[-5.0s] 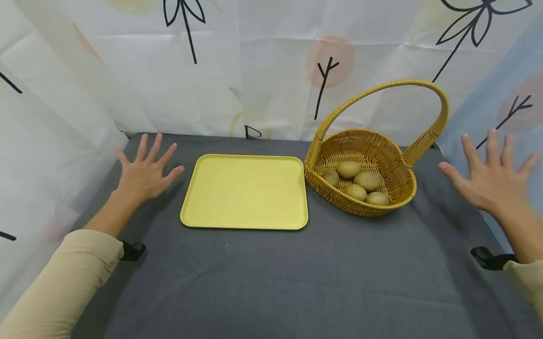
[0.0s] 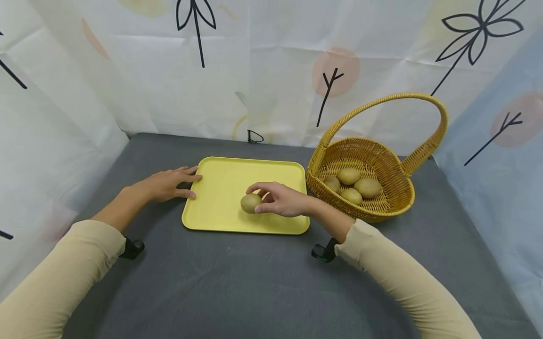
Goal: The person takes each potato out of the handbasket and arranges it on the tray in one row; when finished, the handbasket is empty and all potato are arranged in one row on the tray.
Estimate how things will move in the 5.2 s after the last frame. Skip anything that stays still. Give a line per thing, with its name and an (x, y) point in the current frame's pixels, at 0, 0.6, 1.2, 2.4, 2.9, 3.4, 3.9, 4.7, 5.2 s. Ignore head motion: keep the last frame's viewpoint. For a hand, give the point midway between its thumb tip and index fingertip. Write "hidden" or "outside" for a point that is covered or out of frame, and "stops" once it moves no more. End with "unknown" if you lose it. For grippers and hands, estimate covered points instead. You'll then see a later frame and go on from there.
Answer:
small round potato: (251, 203) (211, 209) (207, 209) (214, 202) stops
right hand: (249, 204) (207, 211) (204, 210) (353, 178) (368, 175) (364, 179) (366, 183) (366, 183) (361, 184)

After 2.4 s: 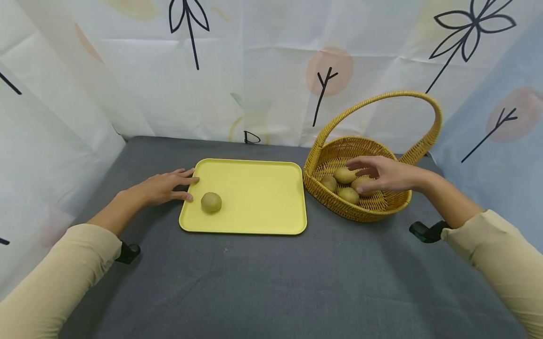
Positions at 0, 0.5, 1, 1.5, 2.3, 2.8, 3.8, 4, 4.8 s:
large oval potato: (363, 186) (363, 186) (363, 186) (362, 187) (364, 183) (359, 184) (252, 207) (242, 206) (231, 208)
right hand: (350, 177) (365, 174) (361, 178) (363, 182) (363, 181) (357, 183) (251, 208) (241, 207) (232, 202)

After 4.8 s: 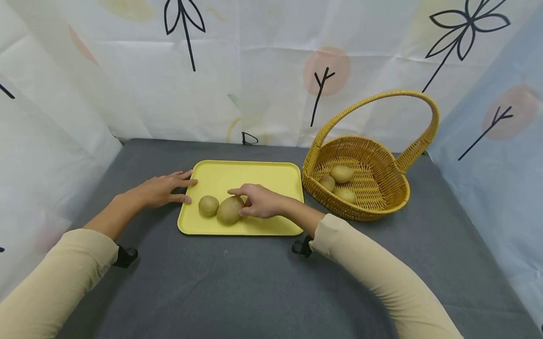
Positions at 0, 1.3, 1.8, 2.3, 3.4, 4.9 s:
small pale potato: (344, 196) (344, 196) (344, 196) (344, 196) (344, 196) (293, 195)
right hand: (231, 204) (348, 185) (348, 187) (345, 191) (341, 198) (293, 196)

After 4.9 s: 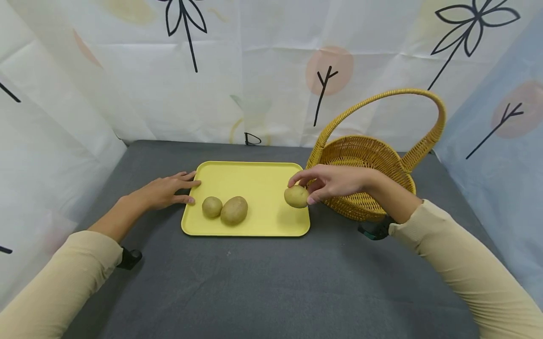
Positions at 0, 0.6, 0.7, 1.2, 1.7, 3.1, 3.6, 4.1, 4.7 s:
small pale potato: (296, 196) (264, 215) (261, 214) (256, 215) stops
right hand: (296, 196) (263, 215) (261, 215) (254, 215) (267, 208) (346, 163) (344, 169) stops

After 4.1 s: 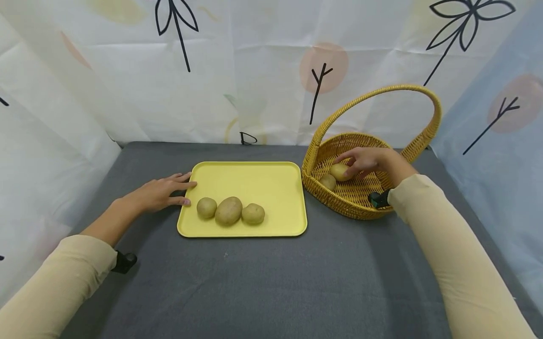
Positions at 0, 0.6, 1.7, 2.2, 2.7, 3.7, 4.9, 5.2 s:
medium oval potato: (340, 171) (342, 169) (326, 179) (286, 210) (275, 219) (268, 216) stops
right hand: (338, 170) (339, 166) (323, 178) (282, 211) (270, 216) (271, 209) (334, 173) (329, 175)

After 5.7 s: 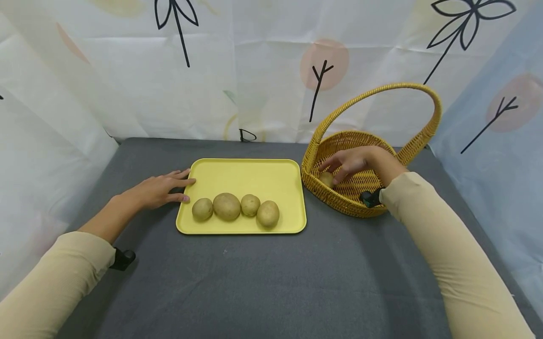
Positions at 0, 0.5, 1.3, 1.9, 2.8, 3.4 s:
tapered brownish potato: (327, 179) (328, 179) (334, 173) (309, 204) (289, 213) (289, 213)
right hand: (325, 178) (325, 181) (334, 173) (310, 203) (289, 206) unknown

